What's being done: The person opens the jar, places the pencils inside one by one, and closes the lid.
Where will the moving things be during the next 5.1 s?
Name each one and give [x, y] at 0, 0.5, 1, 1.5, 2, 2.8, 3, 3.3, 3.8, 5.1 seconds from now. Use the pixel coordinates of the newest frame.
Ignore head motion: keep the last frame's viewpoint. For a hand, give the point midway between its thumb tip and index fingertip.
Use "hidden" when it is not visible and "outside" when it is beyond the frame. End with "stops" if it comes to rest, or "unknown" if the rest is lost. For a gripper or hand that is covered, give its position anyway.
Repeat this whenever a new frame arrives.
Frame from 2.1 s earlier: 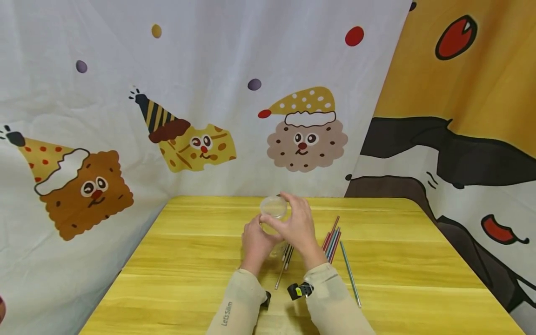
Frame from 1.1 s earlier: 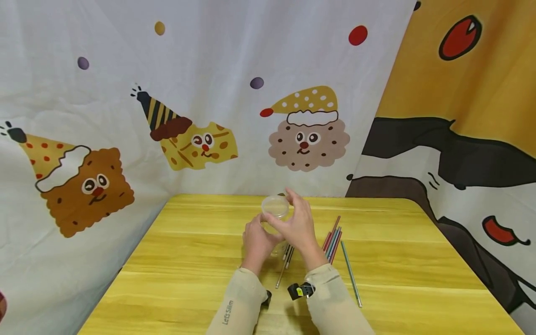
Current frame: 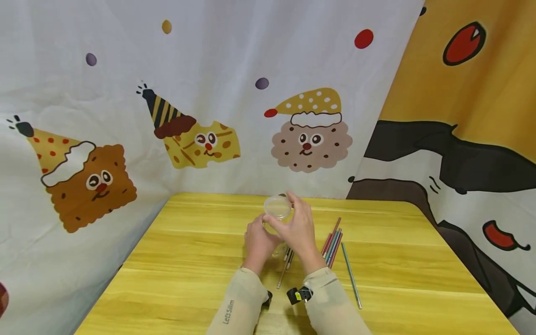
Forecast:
clear plastic jar lid: [277, 206] [276, 207] [277, 206] [293, 199] [363, 209] [402, 237] [401, 239] [400, 240] hidden [400, 239]
right hand: [279, 205] [281, 204] [277, 205] [292, 197] [361, 207] [405, 234] [403, 237] [402, 240] [388, 232] [330, 246]

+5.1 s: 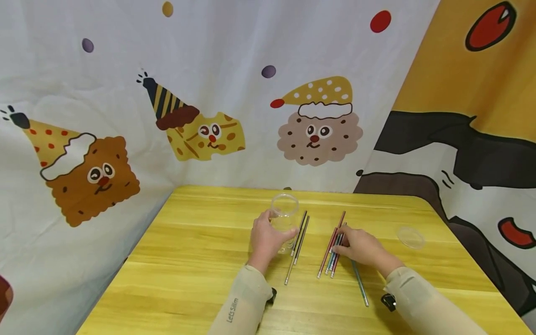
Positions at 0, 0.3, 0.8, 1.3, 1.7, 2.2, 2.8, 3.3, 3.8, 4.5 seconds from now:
teal pencil: [358, 274] [358, 274] [358, 274] [358, 274] [358, 274] [358, 274] [364, 275] [368, 277] [366, 259] [332, 194]
red pencil: [337, 261] [337, 261] [337, 261] [337, 261] [337, 261] [346, 251] [354, 252] [356, 254] [357, 250] [357, 250]
right hand: [337, 243] [339, 241] [344, 241] [351, 240] [348, 239] [350, 239] [355, 240] [356, 246] [359, 227] [353, 176]

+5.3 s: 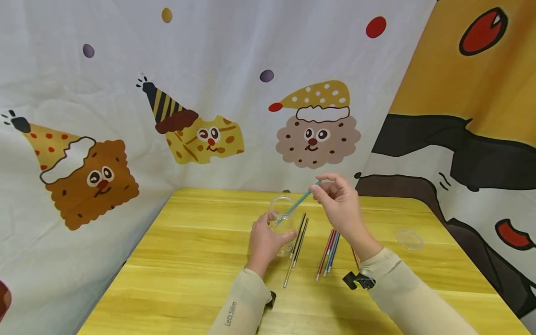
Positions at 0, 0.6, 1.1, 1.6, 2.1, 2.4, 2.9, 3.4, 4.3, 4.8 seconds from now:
teal pencil: [299, 202] [281, 215] [277, 224] [278, 226] stops
right hand: [315, 184] [291, 203] [285, 211] [284, 215] [282, 216] [281, 217] [279, 211] [276, 213] [270, 211] [270, 210]

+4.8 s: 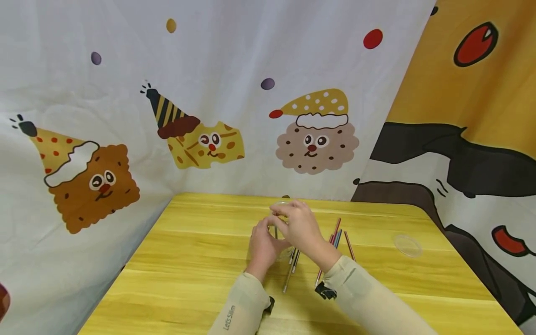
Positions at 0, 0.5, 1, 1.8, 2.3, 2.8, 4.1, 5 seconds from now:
teal pencil: [276, 232] [289, 227] stops
red pencil: [350, 247] [350, 247] [350, 247] [373, 259] [319, 199] [318, 190] [312, 208] [286, 230]
right hand: [270, 214] [281, 215] [362, 226] [367, 247] [324, 176] [332, 177] [321, 184] [284, 211]

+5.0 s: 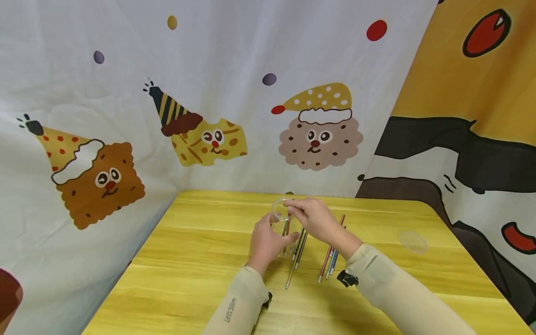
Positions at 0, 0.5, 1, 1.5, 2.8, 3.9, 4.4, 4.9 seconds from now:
dark blue pencil: [333, 262] [333, 262] [333, 262] [333, 262] [359, 261] [303, 181] [291, 209] [286, 227]
left hand: [292, 228] [292, 229] [290, 225] [289, 212] stops
right hand: [286, 208] [279, 217] [284, 212] [347, 208] [359, 234] [324, 154] [299, 191] [284, 214]

